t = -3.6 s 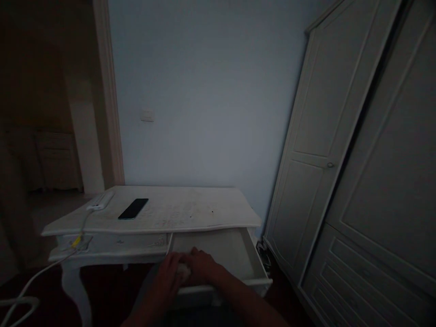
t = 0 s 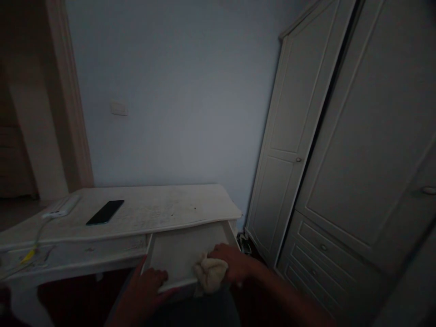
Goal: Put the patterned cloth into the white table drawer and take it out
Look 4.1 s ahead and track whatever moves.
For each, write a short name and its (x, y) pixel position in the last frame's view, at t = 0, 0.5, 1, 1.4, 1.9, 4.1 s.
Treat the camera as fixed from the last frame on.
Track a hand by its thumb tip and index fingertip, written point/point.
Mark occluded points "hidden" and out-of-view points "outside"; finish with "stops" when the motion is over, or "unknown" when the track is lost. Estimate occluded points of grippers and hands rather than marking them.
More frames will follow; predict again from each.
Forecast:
patterned cloth: (211, 273) (203, 278) (173, 281) (230, 260) (167, 279) (215, 252)
white table drawer: (191, 259) (190, 259) (196, 253) (194, 248) (196, 248) (191, 251)
left hand: (174, 286)/(170, 278) (174, 287)/(170, 272) (157, 286)/(157, 290) (177, 268)/(165, 274) (165, 244)/(172, 262) (183, 272)/(177, 273)
right hand: (215, 285)/(209, 271) (206, 288)/(204, 276) (176, 313)/(171, 309) (229, 273)/(227, 267) (146, 306)/(147, 300) (217, 255)/(215, 240)

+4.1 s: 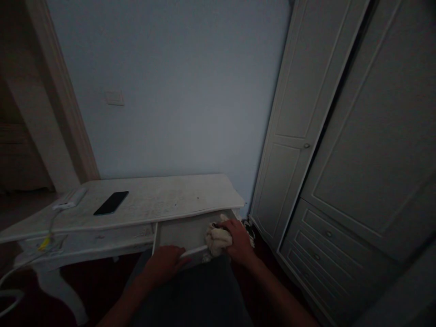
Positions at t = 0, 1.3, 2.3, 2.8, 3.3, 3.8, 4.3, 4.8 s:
patterned cloth: (219, 239) (192, 251) (215, 234) (209, 234) (173, 240) (190, 239) (226, 249) (174, 262)
white table drawer: (196, 238) (197, 237) (194, 240) (195, 245) (199, 253) (198, 253) (193, 257) (195, 255)
left hand: (188, 257)/(183, 257) (181, 262)/(179, 260) (186, 260)/(180, 259) (185, 274)/(178, 274) (185, 278)/(176, 289) (190, 255)/(197, 232) (231, 260)/(234, 258) (167, 272)/(184, 252)
right hand: (221, 242)/(218, 228) (195, 255)/(193, 251) (214, 236)/(219, 228) (208, 229)/(213, 225) (171, 240)/(177, 228) (211, 284)/(213, 269) (208, 294)/(213, 281) (210, 293)/(215, 281)

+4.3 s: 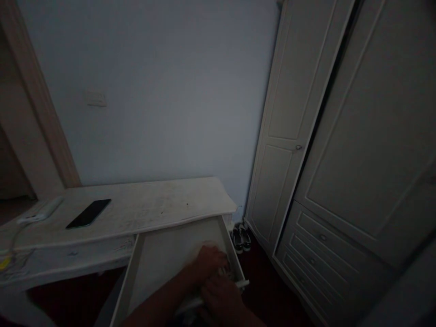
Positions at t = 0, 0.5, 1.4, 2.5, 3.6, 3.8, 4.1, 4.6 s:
patterned cloth: (217, 260) (160, 277) (202, 258) (205, 257) (166, 253) (175, 244) (208, 259) (168, 271)
left hand: (223, 272)/(226, 269) (151, 290)/(172, 265) (205, 265)/(211, 244) (204, 263)/(213, 246) (159, 267)/(172, 240) (174, 249)/(177, 226) (205, 276)/(210, 247) (157, 284)/(175, 250)

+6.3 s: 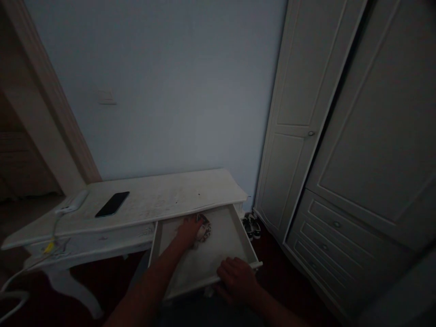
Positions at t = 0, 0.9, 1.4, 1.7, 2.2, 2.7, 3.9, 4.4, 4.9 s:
patterned cloth: (201, 231) (186, 248) (223, 241) (218, 254) (187, 241) (221, 243) (231, 235) (205, 258) (186, 236)
left hand: (200, 240)/(208, 223) (180, 255)/(190, 232) (218, 243)/(226, 232) (211, 267)/(221, 251) (178, 243)/(192, 229) (215, 242)/(224, 237) (225, 236)/(236, 228) (195, 272)/(209, 250) (176, 242)/(185, 223)

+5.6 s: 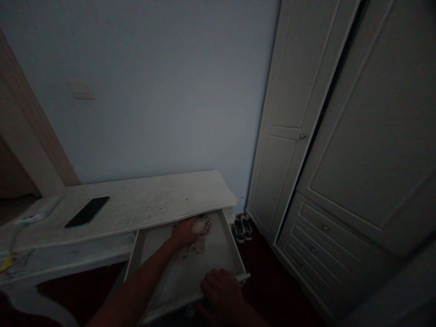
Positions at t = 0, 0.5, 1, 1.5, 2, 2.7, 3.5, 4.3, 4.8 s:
patterned cloth: (198, 232) (215, 229) (222, 263) (168, 251) (202, 239) (170, 243) (192, 267) (170, 239) (180, 247)
left hand: (192, 235)/(197, 217) (213, 230)/(217, 213) (218, 270)/(228, 258) (161, 265)/(169, 239) (195, 247)/(202, 228) (159, 248)/(166, 229) (184, 270)/(198, 258) (158, 241)/(170, 224) (169, 258)/(184, 235)
right hand: (196, 310)/(204, 292) (191, 316)/(203, 294) (197, 308)/(201, 290) (200, 301)/(204, 291) (200, 304)/(204, 292) (201, 301)/(205, 292) (194, 297)/(203, 283) (195, 295)/(204, 283) (194, 299)/(204, 283)

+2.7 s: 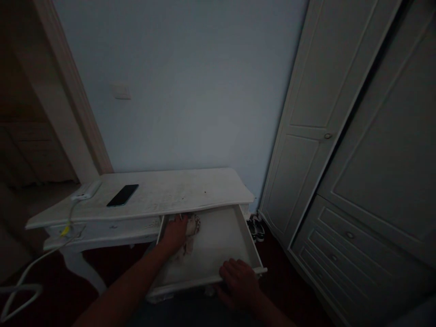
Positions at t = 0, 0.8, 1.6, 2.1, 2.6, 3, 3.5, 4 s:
patterned cloth: (189, 232) (208, 255) (188, 228) (197, 236) (223, 250) (223, 246) (197, 230) (193, 250)
left hand: (179, 234)/(185, 219) (202, 257)/(214, 248) (178, 228)/(189, 215) (187, 245)/(201, 226) (219, 255)/(225, 245) (219, 248)/(224, 239) (189, 234)/(197, 221) (185, 254)/(197, 239)
right hand: (218, 286)/(221, 279) (211, 282)/(220, 271) (212, 281)/(220, 271) (212, 284)/(220, 271) (214, 285)/(217, 268) (214, 284)/(220, 273) stops

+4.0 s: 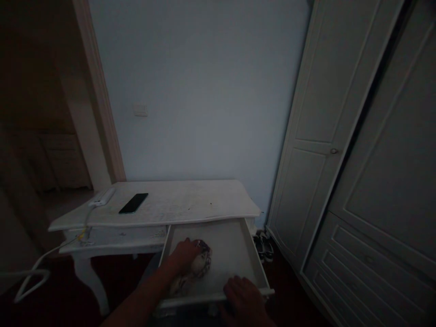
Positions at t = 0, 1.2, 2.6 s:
patterned cloth: (197, 263) (196, 275) (182, 267)
left hand: (188, 267)/(201, 252) (183, 287)/(203, 259) (179, 302)/(187, 296)
right hand: (219, 304)/(224, 293) (216, 305)/(221, 291) (186, 271)/(183, 252)

